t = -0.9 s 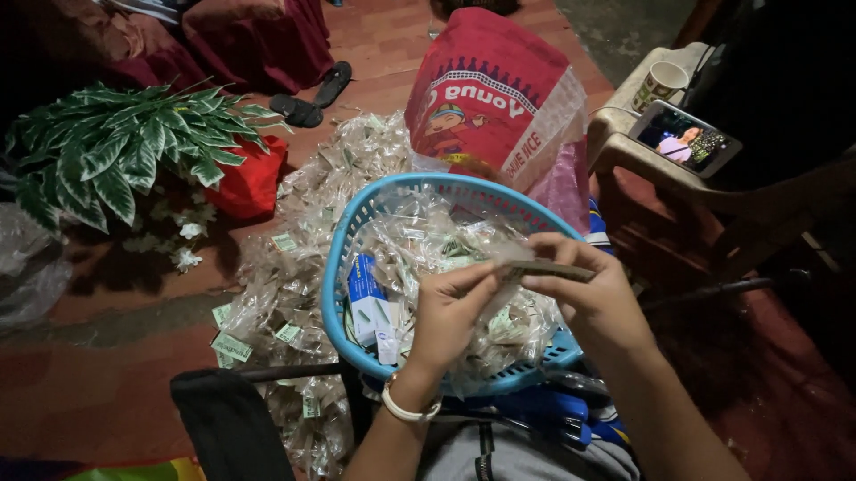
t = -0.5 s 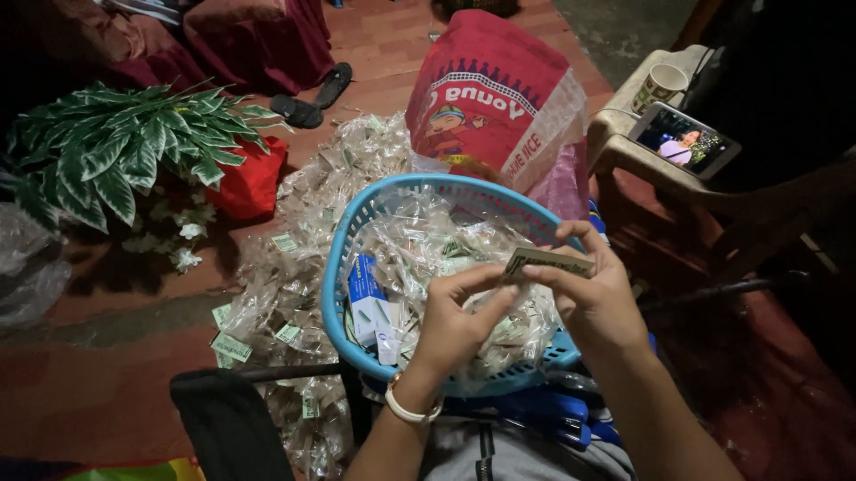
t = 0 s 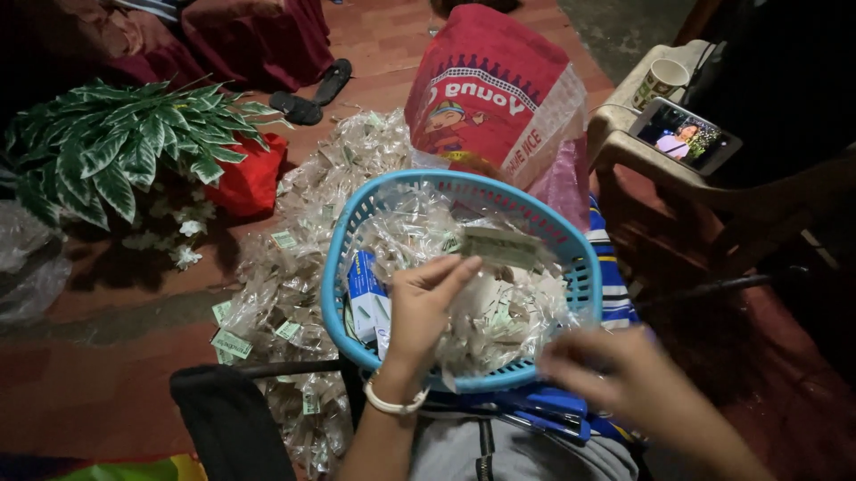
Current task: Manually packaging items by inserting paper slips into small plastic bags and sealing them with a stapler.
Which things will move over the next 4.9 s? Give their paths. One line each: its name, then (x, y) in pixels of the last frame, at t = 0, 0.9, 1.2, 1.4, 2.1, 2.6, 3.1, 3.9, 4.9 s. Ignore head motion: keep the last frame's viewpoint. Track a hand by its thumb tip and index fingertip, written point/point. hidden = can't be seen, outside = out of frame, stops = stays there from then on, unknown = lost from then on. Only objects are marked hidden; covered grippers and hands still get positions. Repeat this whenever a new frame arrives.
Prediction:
clear plastic bag with green paper label: (496, 250) (464, 234) (538, 262) (550, 276) (541, 285) (344, 220) (335, 218) (357, 237) (375, 239)
blue stapler: (543, 412) (566, 405) (698, 266) (617, 260) (615, 263) (523, 421) (548, 418) stops
long clear plastic bag without label: hidden hidden hidden hidden hidden hidden hidden (420, 215) (516, 254)
left hand: (478, 268)/(482, 261) (451, 251)/(463, 251) (517, 283)/(518, 274) (537, 291)/(547, 281) (534, 297)/(537, 290) (340, 248)/(365, 248) (327, 244)/(349, 254) (378, 255)/(351, 242) (545, 307)/(506, 223)
right hand: (542, 369)/(545, 361) (556, 434)/(552, 377) (689, 248)/(705, 239) (674, 218)/(612, 230) (690, 221)/(616, 251) (493, 437)/(508, 415) (492, 373)/(507, 375) (415, 221)/(423, 211) (476, 266)/(474, 258)

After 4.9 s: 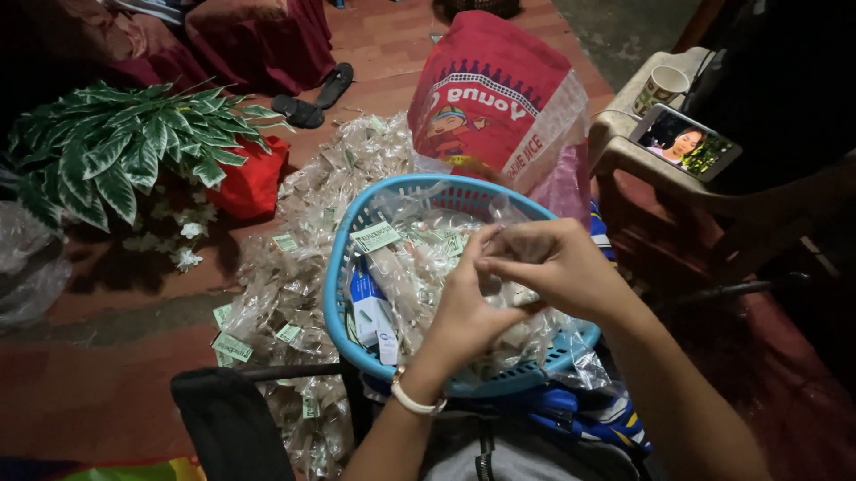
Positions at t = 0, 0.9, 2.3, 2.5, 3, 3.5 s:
long clear plastic bag without label: (519, 257) (540, 257) (552, 265) (542, 266) (524, 240) (557, 267)
left hand: (548, 309)/(510, 225) (517, 281)/(507, 274) (477, 255)/(478, 250) (529, 279)/(507, 243) (464, 246)/(494, 258) (577, 321)/(569, 293)
right hand: (480, 268)/(478, 260) (558, 224)/(552, 227) (577, 238)/(577, 227) (566, 244)/(567, 232) (569, 229)/(559, 236) (604, 216)/(573, 233)

